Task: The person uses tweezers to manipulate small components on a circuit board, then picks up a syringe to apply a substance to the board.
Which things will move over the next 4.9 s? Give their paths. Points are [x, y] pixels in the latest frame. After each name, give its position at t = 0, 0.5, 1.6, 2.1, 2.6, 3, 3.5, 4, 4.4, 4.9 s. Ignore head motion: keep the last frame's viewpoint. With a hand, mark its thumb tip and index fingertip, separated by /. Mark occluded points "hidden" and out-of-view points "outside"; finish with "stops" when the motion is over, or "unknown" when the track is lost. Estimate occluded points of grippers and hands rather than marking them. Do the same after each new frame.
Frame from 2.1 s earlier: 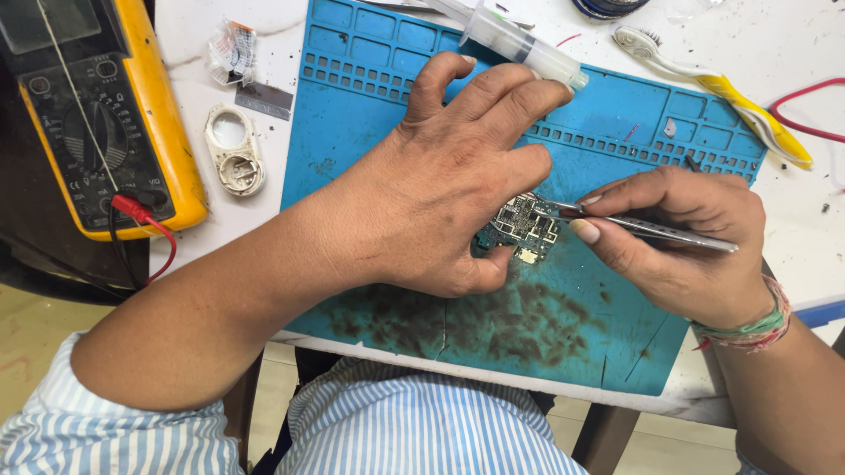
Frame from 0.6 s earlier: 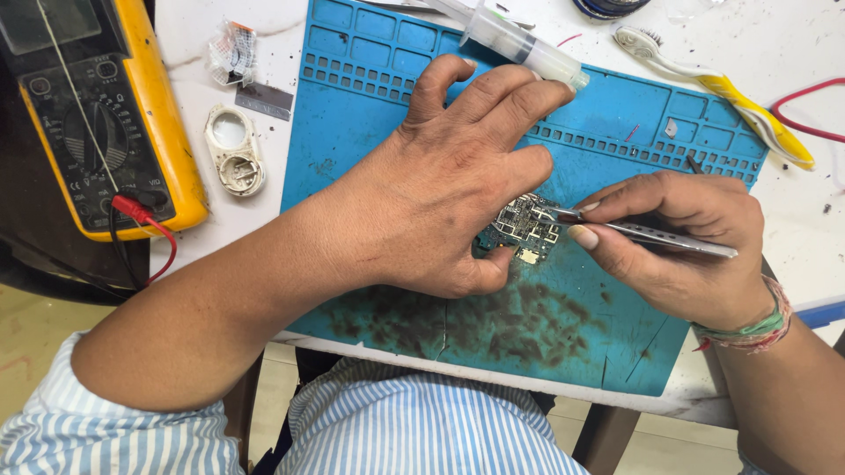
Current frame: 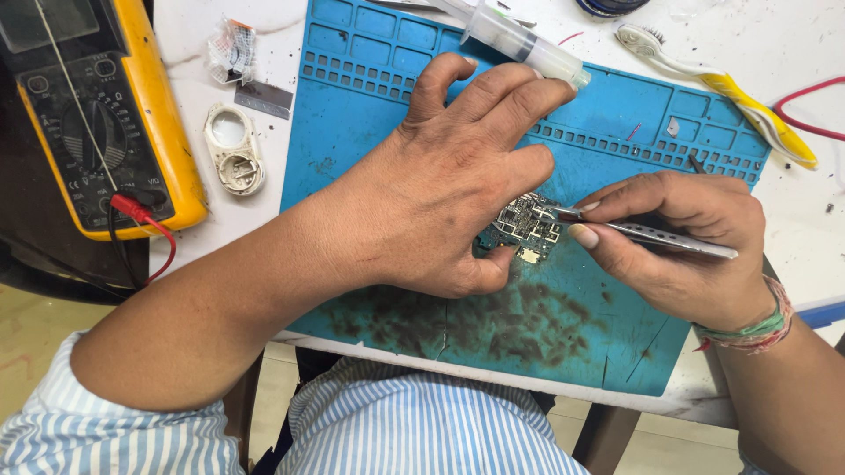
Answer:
metal tweezers: [647, 234] [646, 234] [683, 210] [679, 223] [677, 208] [680, 218] [654, 233] [638, 240] stops
left hand: [493, 258]/[511, 186] [494, 260]/[513, 185] [504, 257]/[506, 184] [503, 269]/[499, 181] [487, 274]/[532, 193] [490, 267]/[519, 180] stops
right hand: [585, 234]/[592, 218] [584, 235]/[591, 217] [625, 190]/[634, 181] [620, 190]/[630, 185] [619, 184]/[629, 173] [617, 193]/[628, 181] [599, 224]/[609, 204] [580, 233]/[588, 218] [579, 235]/[587, 218] [577, 239]/[585, 219]

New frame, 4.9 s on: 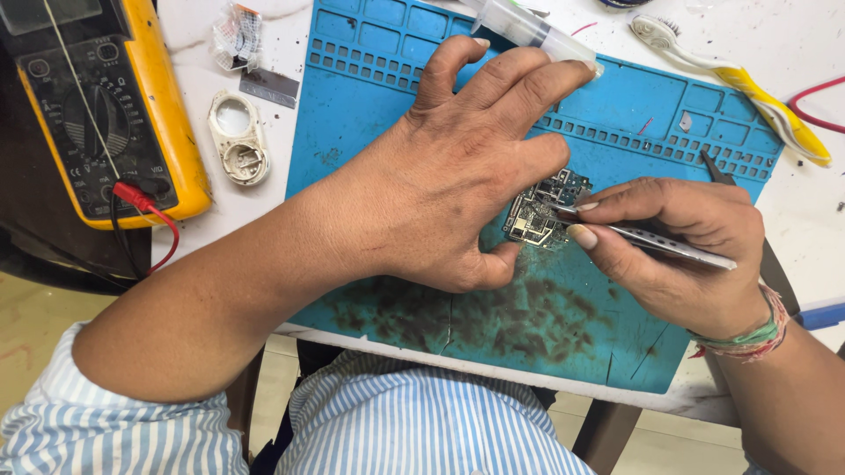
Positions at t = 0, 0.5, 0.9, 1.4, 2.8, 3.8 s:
metal tweezers: [644, 237] [644, 237] [644, 237] [642, 240] [665, 242] [724, 209]
left hand: [495, 258]/[530, 171] [496, 258]/[530, 169] [495, 258]/[531, 169] [496, 257]/[528, 171] [503, 257]/[528, 166] [506, 243]/[519, 148]
right hand: [584, 233]/[593, 213] [585, 235]/[593, 217] [585, 234]/[592, 215] [583, 236]/[591, 217] [607, 227]/[618, 217] [687, 185]/[698, 191]

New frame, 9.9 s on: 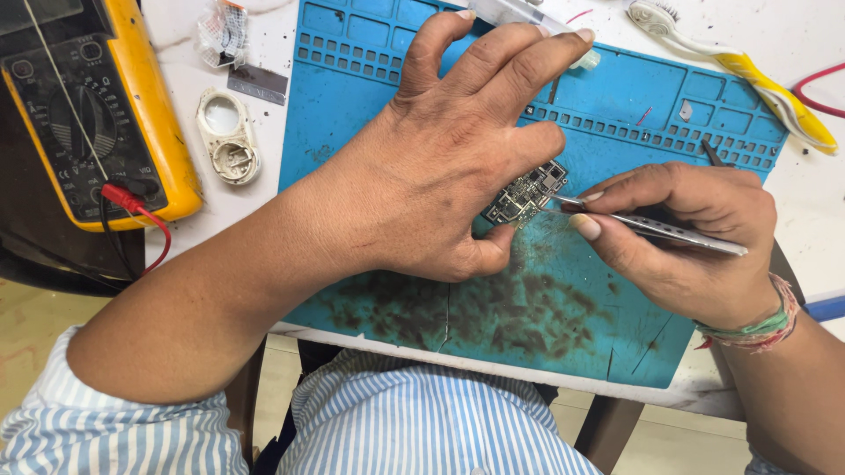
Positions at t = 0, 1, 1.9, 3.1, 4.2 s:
metal tweezers: [647, 226] [727, 139] [733, 137] [727, 140] [725, 140]
translucent plastic syringe: [526, 17] [526, 17] [546, 88] stops
left hand: [493, 241]/[521, 162] [508, 77]/outside [509, 96]/[536, 70] stops
right hand: [591, 222]/[600, 206] [681, 126]/[698, 116] [688, 127]/[701, 118] [678, 132]/[689, 125] [677, 130]/[693, 118]

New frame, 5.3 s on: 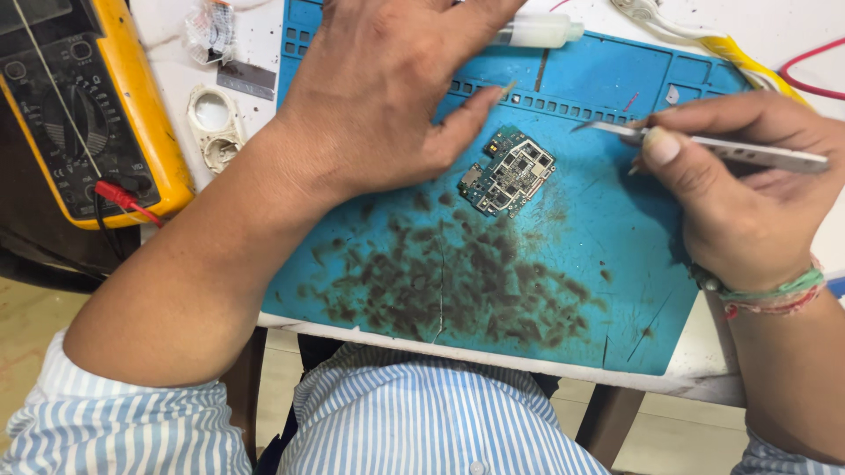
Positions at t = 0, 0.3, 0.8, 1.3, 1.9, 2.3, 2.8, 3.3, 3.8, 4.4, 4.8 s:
metal tweezers: [704, 145] [658, 182] [648, 194] [643, 194] [646, 193] [648, 198] [646, 197] [642, 197] [643, 199] [627, 220] [619, 234]
left hand: [472, 99]/[516, 9] [481, 212]/[506, 138] [484, 223]/[517, 144] [486, 224]/[522, 147] stops
right hand: [655, 135]/[665, 132] [607, 184]/[616, 169] [595, 196]/[604, 178] [589, 197]/[599, 179] [593, 194]/[602, 177] [593, 197]/[605, 183] [592, 197]/[602, 180] [587, 199]/[598, 180] [590, 200]/[598, 183] [581, 217]/[582, 196] [583, 223]/[578, 206]

